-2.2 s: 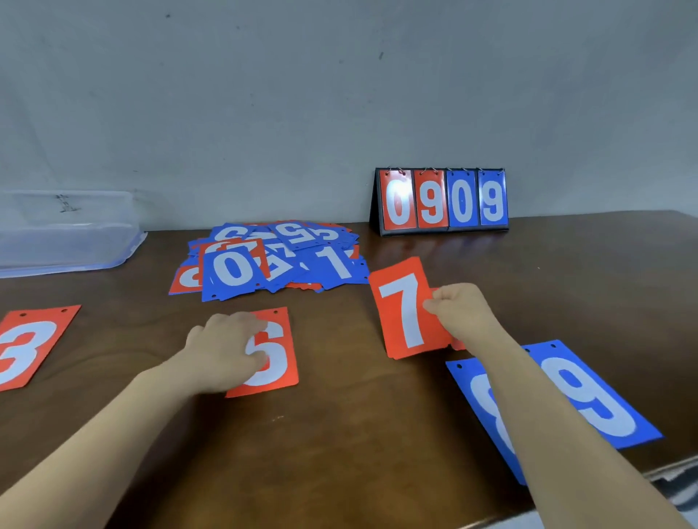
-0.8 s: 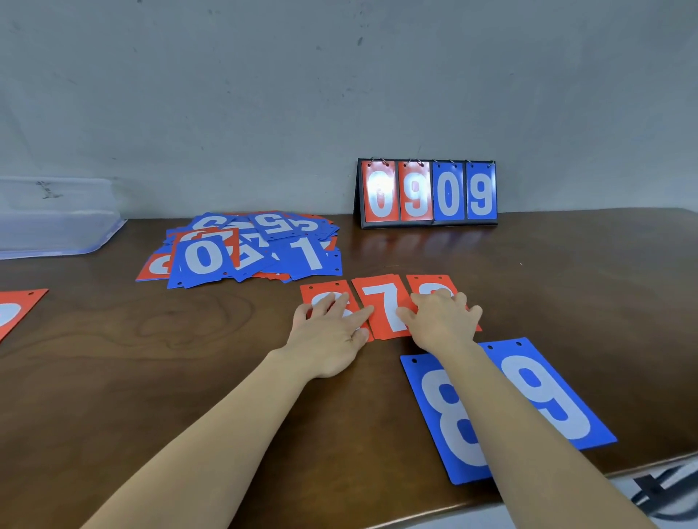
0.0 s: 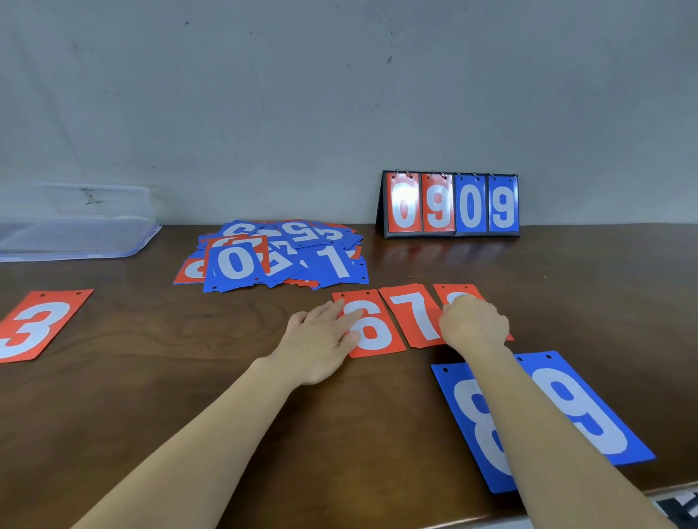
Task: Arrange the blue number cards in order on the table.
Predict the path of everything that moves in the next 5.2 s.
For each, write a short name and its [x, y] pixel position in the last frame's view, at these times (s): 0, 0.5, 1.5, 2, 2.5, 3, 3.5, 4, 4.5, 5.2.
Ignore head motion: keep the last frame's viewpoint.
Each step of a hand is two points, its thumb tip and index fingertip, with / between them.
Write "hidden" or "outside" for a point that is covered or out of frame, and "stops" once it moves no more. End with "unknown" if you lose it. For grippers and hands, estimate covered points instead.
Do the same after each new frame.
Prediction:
blue 0 card: [233, 264] [233, 264] [254, 238] [229, 249] [178, 238] [167, 241] [171, 234] hidden hidden hidden
blue 0 card: hidden hidden [243, 262] [243, 261] [244, 260] [256, 256] [260, 233] [214, 263] [167, 244] [162, 240]
red 2 card: hidden hidden hidden hidden hidden hidden [242, 256] [249, 258] [255, 260] [267, 219]
left hand: [359, 328]/[362, 305] [360, 326]/[359, 300] [178, 272]/[181, 249] [202, 256]/[198, 231] [171, 233]/[167, 238] [160, 231]/[158, 238] [156, 224]/[158, 230] [212, 245]/[206, 258] [156, 227]/[164, 234] [148, 225]/[157, 234]
right hand: [456, 306]/[455, 316] [439, 294]/[439, 310] [261, 259]/[283, 241] [234, 256]/[247, 254] [234, 264]/[272, 263] [281, 250]/[283, 241] [296, 209]/[286, 212] [227, 222]/[223, 216] [262, 272]/[297, 247] [282, 211]/[280, 210]

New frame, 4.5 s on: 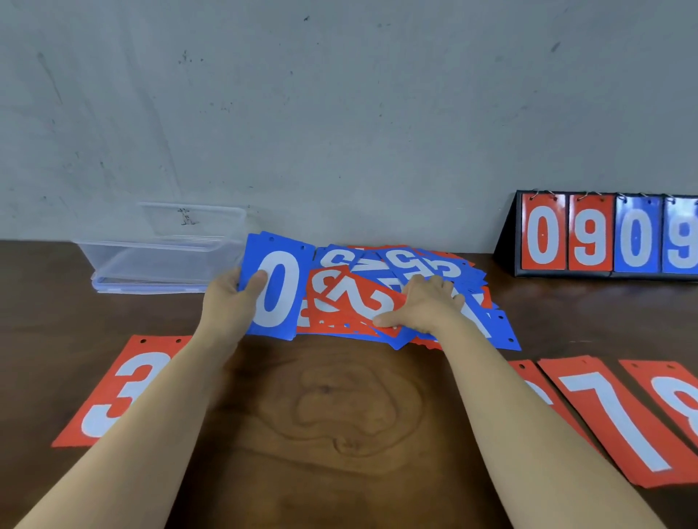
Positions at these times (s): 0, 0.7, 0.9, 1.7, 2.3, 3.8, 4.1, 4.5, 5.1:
blue 0 card: [274, 287] [271, 283] [291, 287] [246, 312] [22, 343] [13, 493] [12, 499] outside outside
red 2 card: [360, 299] [390, 260] [368, 275] [318, 293] [118, 358] [49, 389] stops
left hand: [263, 266]/[270, 274] [258, 266]/[264, 276] [277, 271]/[286, 282] [223, 299]/[230, 308] outside outside outside outside [262, 315]/[258, 282]
right hand: [374, 320]/[410, 286] [411, 250]/[410, 250] [388, 257]/[386, 252] [340, 280]/[338, 284] [154, 333]/[156, 342] [120, 379]/[138, 371] [96, 395]/[124, 365] [140, 374]/[167, 347] [315, 300]/[363, 288]

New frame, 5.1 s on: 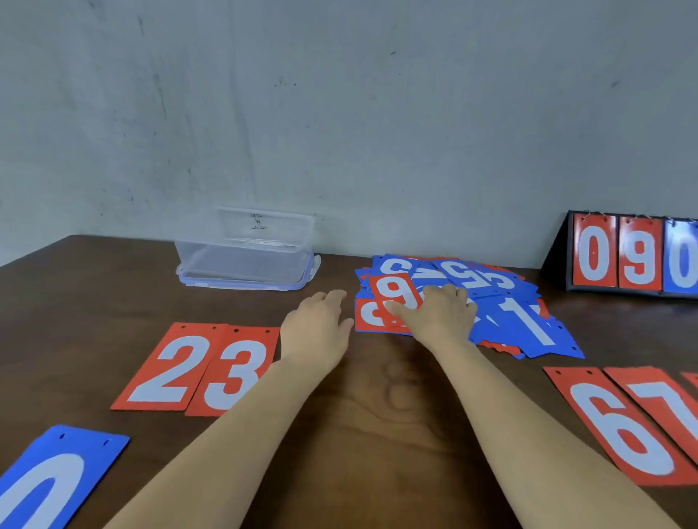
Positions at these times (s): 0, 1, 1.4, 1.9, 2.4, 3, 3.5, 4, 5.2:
red 6 card: [395, 293] [395, 291] [395, 294] [396, 298] [330, 282] [347, 294] [325, 295] [327, 278] [321, 312]
blue 5 card: [448, 315] [448, 315] [448, 315] [448, 315] [442, 308] [427, 318] [416, 297] [354, 303] [341, 294]
blue 5 card: hidden hidden hidden hidden hidden [436, 295] hidden hidden [424, 325]
left hand: [348, 311]/[342, 282] [362, 303]/[355, 271] [360, 297]/[352, 266] [392, 301]/[390, 281] [333, 273]/[330, 273] [351, 284]/[343, 281] [328, 283]/[306, 260] [339, 289]/[336, 300] [328, 281]/[321, 295]
right hand: [390, 301]/[430, 294] [389, 312]/[427, 294] [397, 313]/[418, 286] [408, 308]/[388, 274] [445, 304]/[460, 290] [438, 331]/[462, 309] [447, 301]/[439, 278] [392, 269]/[384, 257] [422, 306]/[413, 291]

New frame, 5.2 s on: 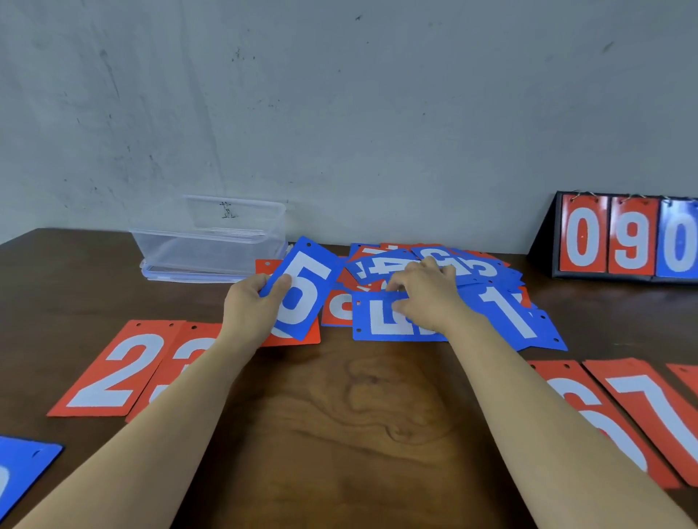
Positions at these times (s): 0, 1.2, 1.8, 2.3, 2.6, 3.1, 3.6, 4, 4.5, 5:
red 6 card: [286, 305] [342, 368] [327, 370] [233, 481] outside outside outside outside outside outside
blue 5 card: [397, 317] [359, 297] [430, 321] [414, 398] [400, 436] [447, 499] [465, 516] [439, 513] [420, 522] [420, 522]
left hand: [289, 273]/[284, 288] [347, 293]/[345, 295] [327, 350]/[296, 288] [226, 432]/[206, 385] [176, 492]/[144, 431] [221, 520]/[202, 447] [340, 521]/[308, 440] [351, 512]/[321, 438] outside/[440, 473] [446, 525]/[433, 463]
right hand: [394, 298]/[385, 282] [382, 288]/[383, 292] [460, 338]/[473, 329] [463, 434]/[468, 410] [461, 494]/[459, 458] outside outside outside outside outside

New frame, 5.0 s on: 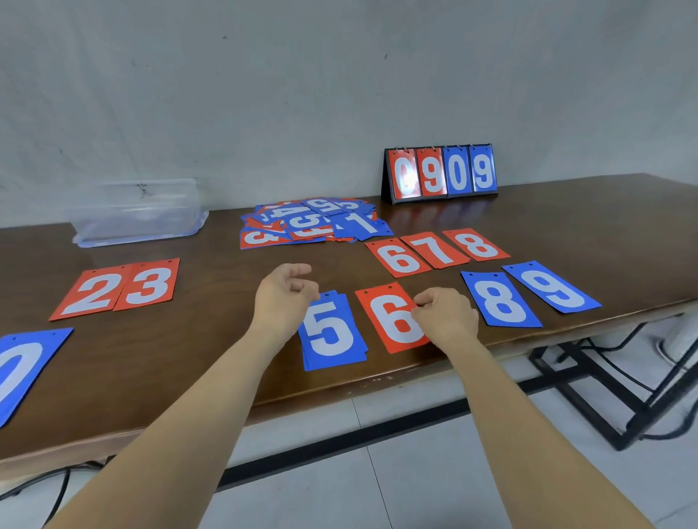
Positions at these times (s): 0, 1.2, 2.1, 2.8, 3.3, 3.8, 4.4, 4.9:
red 6 card: [394, 317] [388, 252] [380, 241] stops
blue 5 card: [324, 206] [324, 206] [325, 206] [317, 232] [323, 235] [255, 219] [237, 234] [246, 234]
blue 5 card: [305, 221] [305, 221] [305, 221] hidden hidden [312, 221] [287, 232] [287, 231]
left hand: [312, 284]/[305, 267] [335, 255]/[332, 237] [288, 230]/[283, 216] [287, 221]/[283, 210] [329, 233]/[303, 222] [261, 215]/[252, 216] [245, 226]/[235, 228] [250, 223]/[245, 226]
right hand: [414, 305]/[420, 295] [412, 246]/[415, 246] [327, 208]/[346, 209] [348, 216]/[335, 223] [371, 204]/[362, 204] [319, 215]/[338, 209] [298, 225]/[316, 215] [294, 233]/[298, 208]

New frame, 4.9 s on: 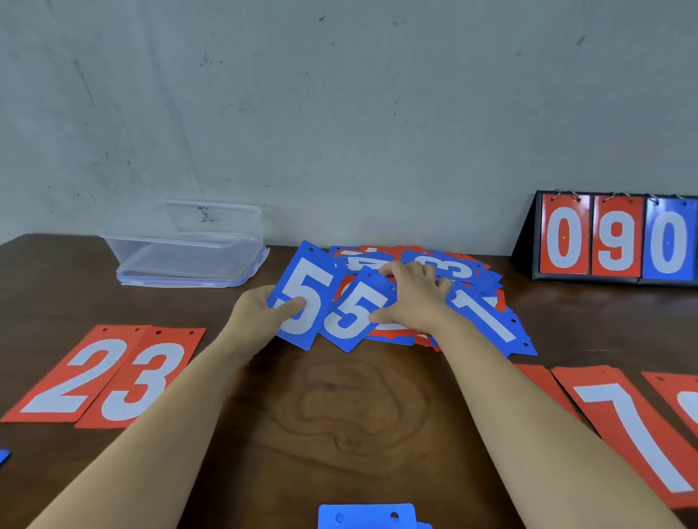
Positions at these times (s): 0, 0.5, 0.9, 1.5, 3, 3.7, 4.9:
blue 5 card: [304, 296] [328, 294] [353, 307] [391, 304] [558, 291] [578, 298] [481, 309]
blue 5 card: [359, 310] [367, 283] [396, 291] hidden hidden hidden hidden
blue 1 card: [483, 316] [483, 316] [483, 316] [483, 316] [348, 330] [353, 324] hidden
blue 1 card: hidden hidden hidden hidden [470, 319] [465, 298] [368, 338]
left hand: [305, 295]/[300, 295] [325, 295]/[314, 294] [349, 305]/[343, 296] [382, 300]/[380, 296] [326, 283]/[322, 297] [438, 281]/[420, 270] [356, 317]/[345, 293]
right hand: [369, 313]/[382, 271] [380, 266]/[377, 262] [394, 259]/[382, 258] [399, 288]/[405, 294] [562, 280]/[561, 270] [584, 285]/[582, 274] [493, 293]/[492, 284]

